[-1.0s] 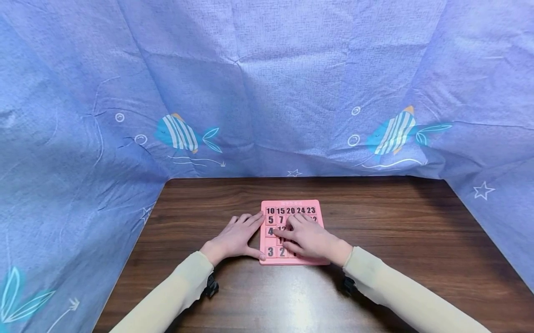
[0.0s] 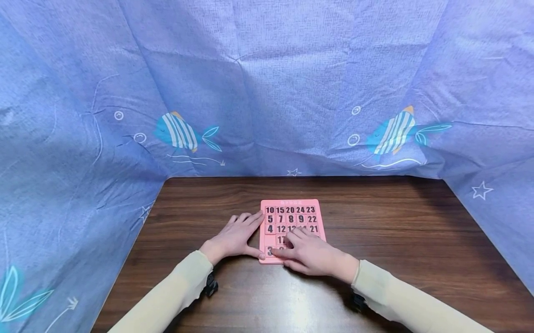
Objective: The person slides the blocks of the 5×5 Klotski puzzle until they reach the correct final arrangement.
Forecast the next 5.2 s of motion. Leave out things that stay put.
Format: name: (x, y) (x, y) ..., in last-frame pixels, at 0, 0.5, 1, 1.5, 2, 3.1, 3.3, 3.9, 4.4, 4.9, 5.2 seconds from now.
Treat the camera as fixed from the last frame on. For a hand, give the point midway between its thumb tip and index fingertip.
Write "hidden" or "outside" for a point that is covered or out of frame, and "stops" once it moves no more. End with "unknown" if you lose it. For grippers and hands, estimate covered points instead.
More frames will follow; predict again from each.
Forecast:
pink tile number 3: (270, 251) (271, 239) stops
pink tile number 2: (281, 250) (281, 250) (282, 251) (271, 251) stops
pink tile number 1: hidden hidden hidden hidden (294, 251) (282, 251) stops
pink tile number 6: (305, 251) (305, 251) (305, 251) (305, 251) (305, 251) (305, 251) (305, 251) (294, 252) stops
pink tile number 11: hidden hidden hidden hidden hidden hidden hidden hidden (317, 252) (306, 251) (306, 251)
right hand: (278, 260) (276, 247) (288, 258) (278, 261) (295, 260) (303, 260) (311, 260) (300, 261) (326, 257) (316, 261) (317, 253)

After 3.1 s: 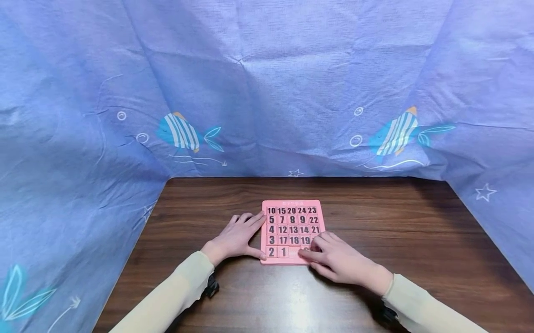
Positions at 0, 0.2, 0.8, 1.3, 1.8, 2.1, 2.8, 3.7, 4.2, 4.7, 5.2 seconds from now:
pink tile number 6: (306, 252) (307, 252) (296, 252) stops
pink tile number 11: hidden hidden hidden (319, 253) (308, 252) stops
pink tile number 16: hidden (317, 240) (317, 240) (317, 240) (317, 240) (317, 241) (319, 253) stops
pink tile number 21: (315, 229) (315, 229) (315, 229) (315, 229) (315, 229) (315, 229) (315, 229) (317, 238) stops
right hand: (305, 261) (314, 261) (302, 262) (328, 258) (319, 262) (319, 254) (323, 264) (321, 245) (319, 236) stops

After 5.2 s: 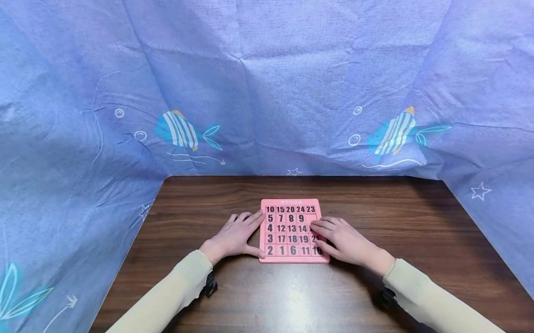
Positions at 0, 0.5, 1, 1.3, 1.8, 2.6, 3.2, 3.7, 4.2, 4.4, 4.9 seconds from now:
pink tile number 10: (270, 209) (270, 209) (270, 209) (270, 209) (270, 209) (270, 209) (270, 209) (270, 209) (270, 209) (271, 210) (281, 209)
pink tile number 24: (300, 209) (300, 209) (300, 209) (301, 210) (310, 209) hidden hidden hidden hidden (311, 209) (311, 209)
right hand: (314, 235) (312, 219) (313, 227) (304, 221) (309, 219) (295, 219) (289, 218) (288, 218) (279, 218) (273, 220) (283, 219)

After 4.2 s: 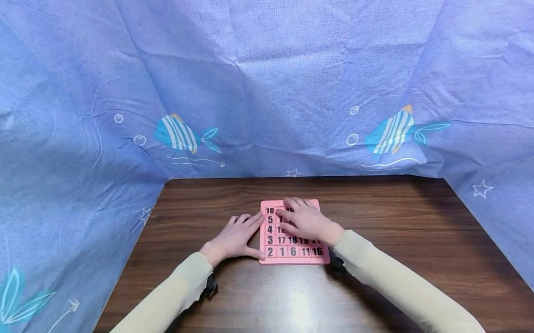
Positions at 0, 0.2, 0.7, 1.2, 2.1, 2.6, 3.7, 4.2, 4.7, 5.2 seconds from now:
pink tile number 3: (270, 240) (270, 240) (270, 240) (270, 240) (270, 240) (270, 240) (270, 236) (270, 229) stops
pink tile number 2: (270, 252) (270, 252) (270, 252) (270, 252) (270, 252) (270, 252) (270, 252) (270, 252) (270, 249) (270, 240)
right hand: (279, 219) (272, 221) (282, 220) (274, 226) (275, 235) (275, 236) (276, 251) (276, 245) (277, 257) (281, 253)

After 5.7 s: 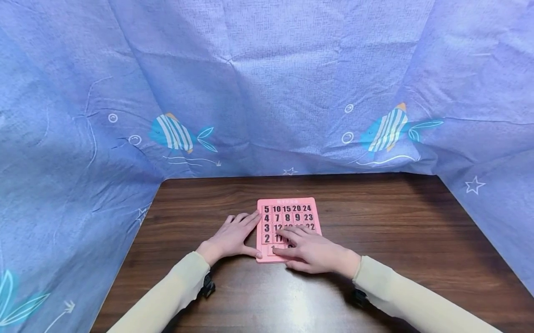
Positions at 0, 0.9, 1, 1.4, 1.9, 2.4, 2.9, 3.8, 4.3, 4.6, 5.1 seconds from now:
pink tile number 6: hidden (291, 250) (287, 250) (280, 250) stops
pink tile number 11: hidden hidden hidden hidden (303, 249) (295, 250) (290, 250) stops
pink tile number 16: hidden hidden hidden hidden hidden hidden (313, 250) (304, 249) stops
pink tile number 21: hidden hidden hidden hidden (312, 237) (312, 237) (312, 237) (312, 237) (312, 237) (312, 243) (313, 249)
right hand: (280, 259) (294, 259) (292, 259) (286, 259) (311, 255) (304, 258) (313, 254) (315, 258) (315, 245) (317, 252) (318, 248)

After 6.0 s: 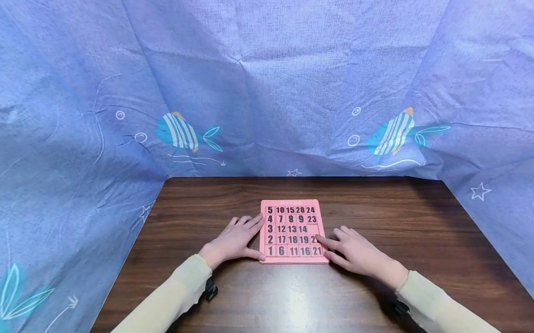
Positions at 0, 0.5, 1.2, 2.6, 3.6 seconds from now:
right hand: (321, 247) (317, 231) (317, 236) (316, 229) (310, 220)

